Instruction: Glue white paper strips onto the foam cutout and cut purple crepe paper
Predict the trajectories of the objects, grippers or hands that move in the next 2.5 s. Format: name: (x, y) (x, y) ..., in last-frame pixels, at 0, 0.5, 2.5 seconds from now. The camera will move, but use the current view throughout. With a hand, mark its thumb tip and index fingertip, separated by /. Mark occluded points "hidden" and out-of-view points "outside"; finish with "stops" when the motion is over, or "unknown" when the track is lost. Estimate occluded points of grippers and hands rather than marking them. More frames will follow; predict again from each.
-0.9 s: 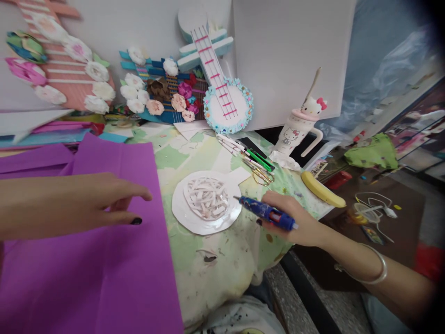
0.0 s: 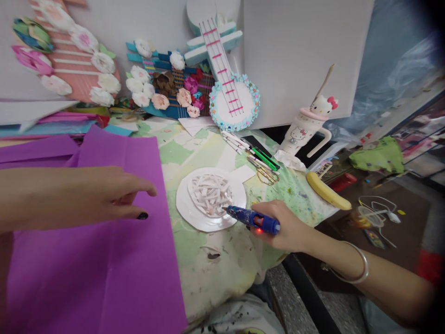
blue hot glue gun: (254, 220) (260, 218) (296, 188)
large purple crepe paper sheet: (109, 244) (109, 244) (90, 249)
right hand: (258, 232)/(264, 228) (263, 230)/(268, 227) (149, 175)/(153, 172)

